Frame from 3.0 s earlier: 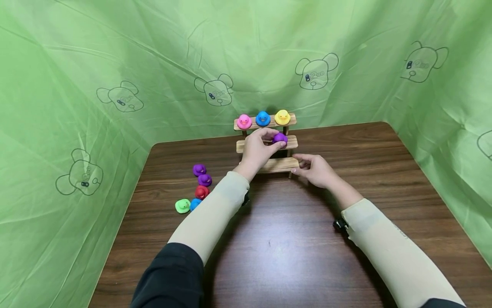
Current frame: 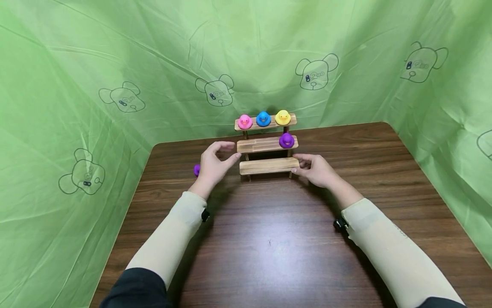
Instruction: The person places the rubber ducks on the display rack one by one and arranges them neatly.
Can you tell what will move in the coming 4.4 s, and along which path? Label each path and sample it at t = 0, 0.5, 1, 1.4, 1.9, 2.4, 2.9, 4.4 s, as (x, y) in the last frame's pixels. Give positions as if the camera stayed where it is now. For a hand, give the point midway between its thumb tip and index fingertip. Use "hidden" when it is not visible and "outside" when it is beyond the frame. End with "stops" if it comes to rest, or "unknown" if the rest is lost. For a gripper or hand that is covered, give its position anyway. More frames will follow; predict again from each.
purple rubber duck: (197, 170) (197, 170) (197, 170) (201, 169) (200, 169) (201, 169) (200, 167) (238, 151)
left hand: (235, 149) (206, 153) (199, 162) (200, 167) (199, 167) (199, 167) (199, 165) (238, 149)

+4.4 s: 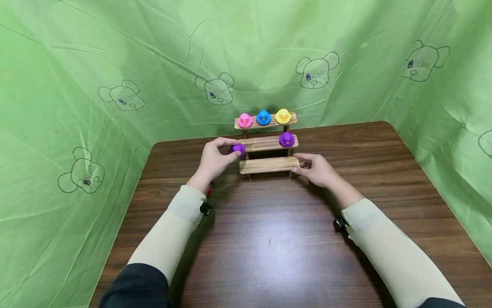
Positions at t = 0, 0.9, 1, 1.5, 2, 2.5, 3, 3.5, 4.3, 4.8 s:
purple rubber duck: (238, 150) (263, 142) stops
left hand: (238, 148) (263, 138) (265, 137) (268, 137) (268, 137) (257, 139) (230, 144) (210, 156) (186, 188) (182, 201)

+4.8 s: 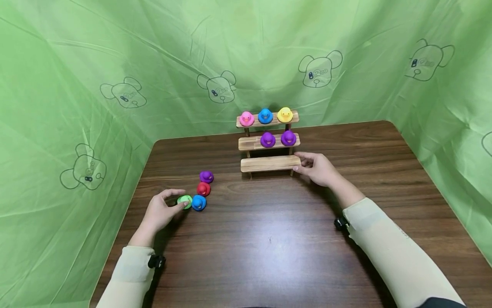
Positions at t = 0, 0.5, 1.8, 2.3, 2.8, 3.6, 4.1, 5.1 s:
green rubber duck: (184, 202) (185, 201) (190, 183) (203, 170) (221, 156) (242, 144) (248, 142) (248, 142)
left hand: (183, 198) (184, 200) (186, 181) (199, 168) (218, 153) (240, 140) (247, 139) (241, 138)

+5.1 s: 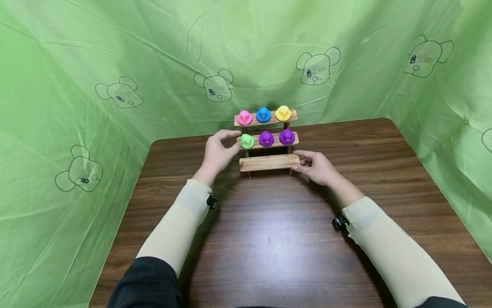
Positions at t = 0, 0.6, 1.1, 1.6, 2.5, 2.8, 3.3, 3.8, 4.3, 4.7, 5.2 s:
blue rubber duck: (198, 203) (198, 203) (198, 203) (198, 203) (197, 203) (197, 203) (194, 199) (198, 187) (220, 175) (240, 167) (265, 163)
left hand: (238, 137) (219, 147) (203, 167) (195, 190) (196, 203) (194, 204) (191, 198) (194, 188) (217, 175) (238, 167) (264, 162)

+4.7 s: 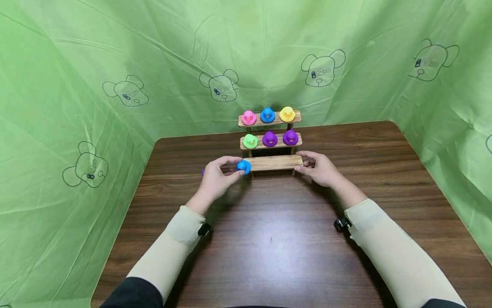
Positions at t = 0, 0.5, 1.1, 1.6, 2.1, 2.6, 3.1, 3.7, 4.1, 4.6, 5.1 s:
blue rubber duck: (244, 167) (269, 163) (286, 161) (292, 159) stops
left hand: (241, 167) (268, 162) (287, 159) (293, 157) (294, 158) (288, 158) (272, 162) (230, 166) (199, 180) (195, 187) (202, 186)

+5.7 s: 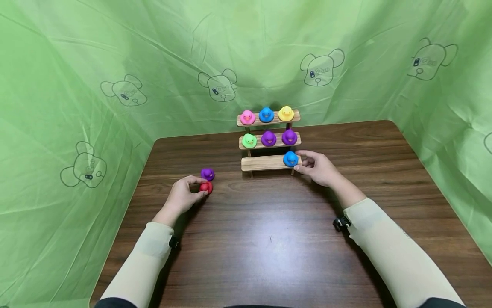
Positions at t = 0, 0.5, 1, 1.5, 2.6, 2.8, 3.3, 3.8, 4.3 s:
red rubber duck: (206, 187) (207, 187) (217, 177) (231, 171) (266, 162) (270, 162) stops
left hand: (204, 188) (204, 186) (214, 177) (228, 169) (266, 160) (270, 159) (272, 160) (268, 159) (238, 159)

